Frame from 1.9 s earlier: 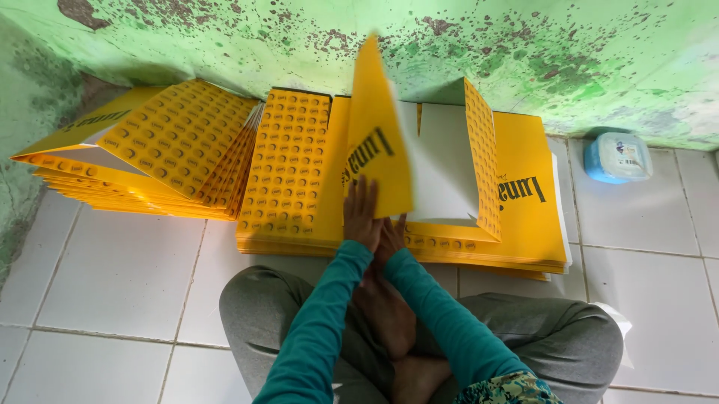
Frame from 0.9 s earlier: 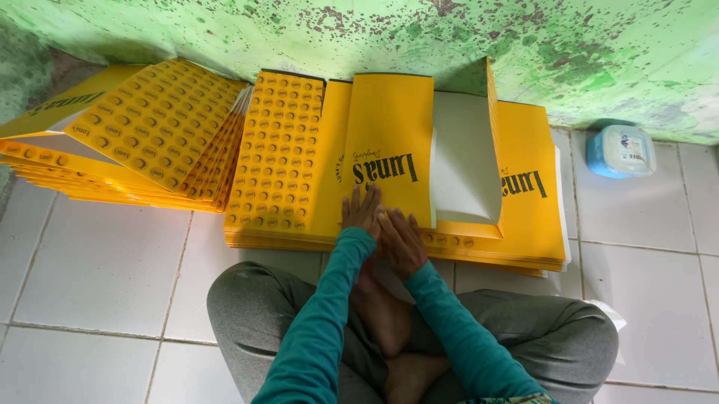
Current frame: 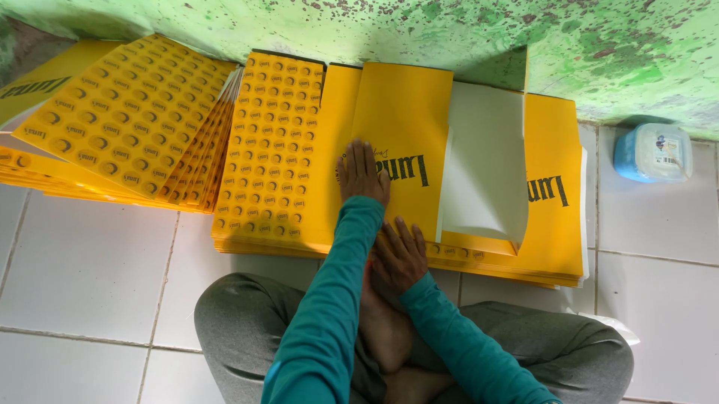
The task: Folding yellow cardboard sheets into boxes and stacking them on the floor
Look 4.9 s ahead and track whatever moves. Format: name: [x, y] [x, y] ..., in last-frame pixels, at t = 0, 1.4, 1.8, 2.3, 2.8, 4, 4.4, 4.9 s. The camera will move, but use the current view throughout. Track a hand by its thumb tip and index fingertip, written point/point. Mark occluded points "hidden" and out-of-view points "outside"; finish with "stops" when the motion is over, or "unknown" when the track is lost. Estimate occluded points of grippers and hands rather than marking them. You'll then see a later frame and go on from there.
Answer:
yellow Luna's cardboard sheet: [433, 159] [437, 165] [434, 172] [437, 177] [432, 174] [432, 174] [428, 178] [426, 171]
left hand: [384, 171]/[368, 144] [370, 223]/[353, 195] [389, 228]/[367, 200] [442, 231]/[429, 201] [431, 240]/[432, 212] [446, 240]/[443, 212] [444, 240]/[443, 213] [398, 233]/[392, 207]
right hand: [371, 255]/[371, 233] [537, 222]/[548, 196] [460, 241]/[460, 214] [461, 243]/[460, 215] [452, 237]/[455, 207] [478, 237]/[498, 213] [463, 278]/[504, 244] [432, 249]/[435, 223]

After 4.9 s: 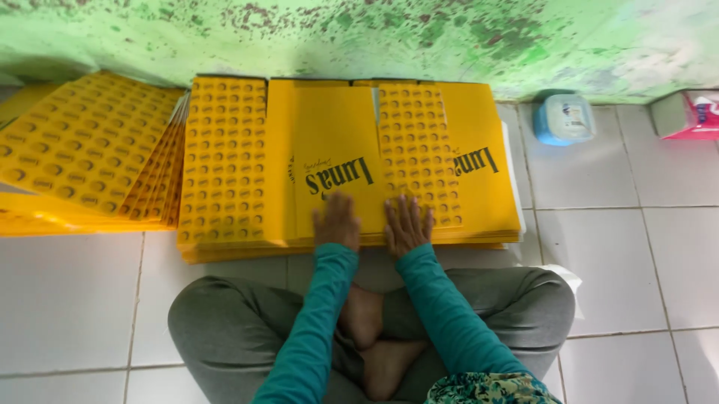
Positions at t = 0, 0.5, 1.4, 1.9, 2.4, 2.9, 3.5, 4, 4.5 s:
yellow Luna's cardboard sheet: [371, 160] [373, 164] [346, 227] [5, 194] outside outside [19, 161] [37, 159] [31, 160]
left hand: [356, 221]/[346, 198] [324, 221]/[305, 199] [286, 273]/[274, 259] outside [32, 183]/outside [79, 218]/[37, 213] [104, 218]/[83, 209] [110, 216]/[90, 215] [85, 202]/[27, 210]
right hand: [387, 229]/[385, 204] [394, 228]/[391, 209] [443, 256]/[446, 234] [321, 218]/[320, 187] [160, 189]/[168, 153] [125, 199]/[144, 175] [162, 203]/[151, 166] [164, 200]/[172, 170] [171, 183]/[180, 155]

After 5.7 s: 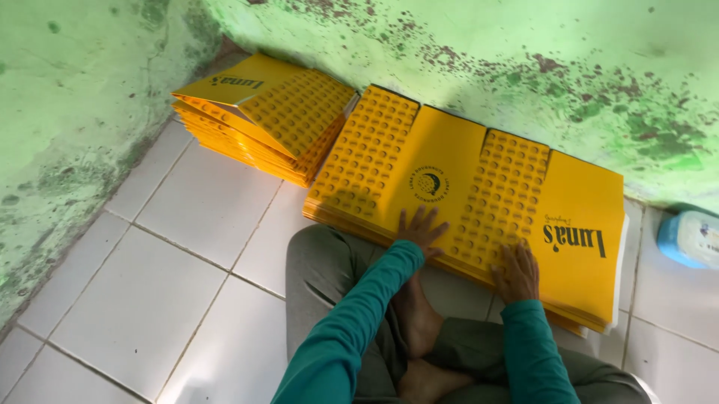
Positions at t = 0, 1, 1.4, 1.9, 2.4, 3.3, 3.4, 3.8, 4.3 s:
yellow Luna's cardboard sheet: [466, 196] [467, 195] [468, 191] [473, 180] [509, 200] [524, 197] [504, 199] [503, 202] [503, 195]
left hand: [442, 254]/[447, 226] [434, 250]/[438, 239] [425, 240]/[428, 235] [440, 233]/[448, 224] [554, 293]/[536, 235] [414, 226]/[422, 226] [406, 227]/[409, 226] [398, 234]/[395, 228] [399, 221]/[396, 218]
right hand: [490, 268]/[502, 246] [501, 271]/[503, 260] [504, 266]/[507, 257] [450, 219]/[447, 212] [677, 208]/[700, 190] [538, 279]/[550, 278] [529, 283]/[531, 285] [472, 267]/[480, 253] [473, 248]/[474, 246]

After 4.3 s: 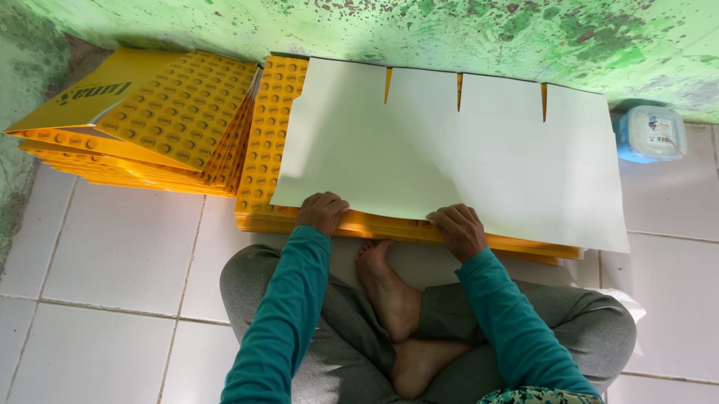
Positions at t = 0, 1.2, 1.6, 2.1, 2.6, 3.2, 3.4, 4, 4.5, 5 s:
yellow Luna's cardboard sheet: [449, 148] [435, 138] [442, 139] [436, 139] [434, 136] [404, 143] [396, 139] stops
left hand: [347, 209]/[343, 207] [353, 186]/[350, 160] [358, 185]/[351, 158] [373, 192]/[367, 167] [346, 183]/[332, 161] [289, 188]/[270, 163] stops
right hand: [430, 221]/[431, 217] [374, 230]/[371, 192] [375, 228]/[372, 191] [413, 228]/[415, 192] [471, 221]/[476, 191] [456, 214]/[458, 186] [456, 213]/[457, 186] [545, 209]/[552, 183] [510, 211]/[524, 185] [402, 208]/[405, 177]

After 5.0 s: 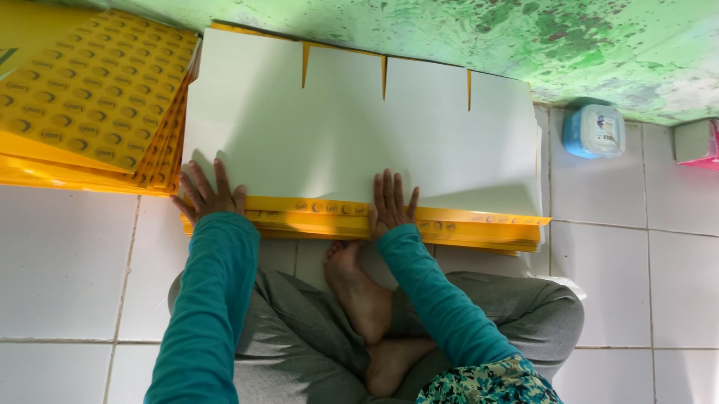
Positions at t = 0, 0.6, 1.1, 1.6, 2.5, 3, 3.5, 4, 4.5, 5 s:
yellow Luna's cardboard sheet: [365, 135] [365, 136] [367, 139] [365, 134] [365, 131] [368, 132] [379, 140] [374, 138] [367, 141] [367, 142]
left hand: [242, 186]/[218, 163] [245, 182]/[220, 160] [240, 186]/[217, 163] [243, 187]/[218, 164] [411, 205]/[411, 176] [318, 188]/[300, 164] [248, 177]/[210, 163] [453, 211]/[449, 181] [467, 210]/[462, 178] [466, 218]/[460, 187]
right hand: [373, 208]/[377, 177] [393, 208]/[391, 179] [259, 210]/[252, 178] [429, 214]/[435, 187] [517, 214]/[535, 199] [516, 216]/[532, 198] [519, 216]/[537, 200] [520, 217]/[556, 216] [525, 212]/[553, 212] [502, 208]/[527, 197]

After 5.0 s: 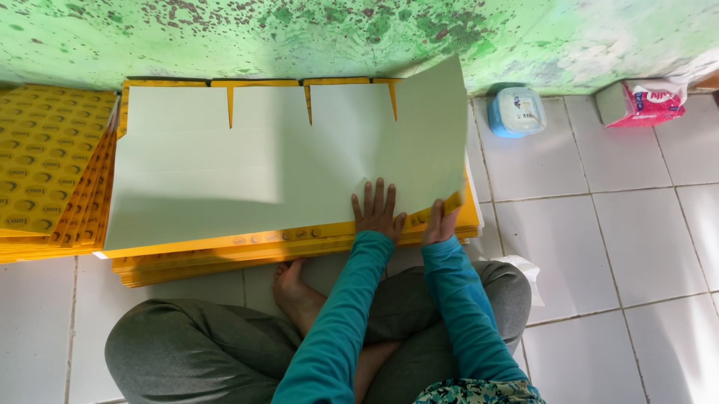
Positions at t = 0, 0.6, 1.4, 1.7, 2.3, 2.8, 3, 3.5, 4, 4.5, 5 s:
yellow Luna's cardboard sheet: [292, 160] [261, 164] [256, 164] [253, 163] [256, 164] [253, 167] [254, 162] [252, 165] [260, 167] [259, 168] [249, 170]
left hand: [405, 214]/[393, 186] [309, 184]/[312, 171] [365, 199]/[355, 174] [366, 200]/[355, 174] [365, 198]/[355, 173] [365, 198]/[355, 174] [368, 201]/[358, 175] [327, 231]/[326, 205] [253, 222]/[231, 204] [192, 230]/[115, 236] [147, 234]/[89, 229]
right hand: [433, 198]/[451, 183] [353, 225]/[335, 210] [382, 204]/[376, 182] [374, 187]/[377, 161] [369, 139]/[383, 114] [377, 218]/[382, 191] [376, 216]/[382, 190] [366, 221]/[367, 196] [313, 250]/[308, 223] [280, 266]/[273, 233] [241, 271]/[232, 241]

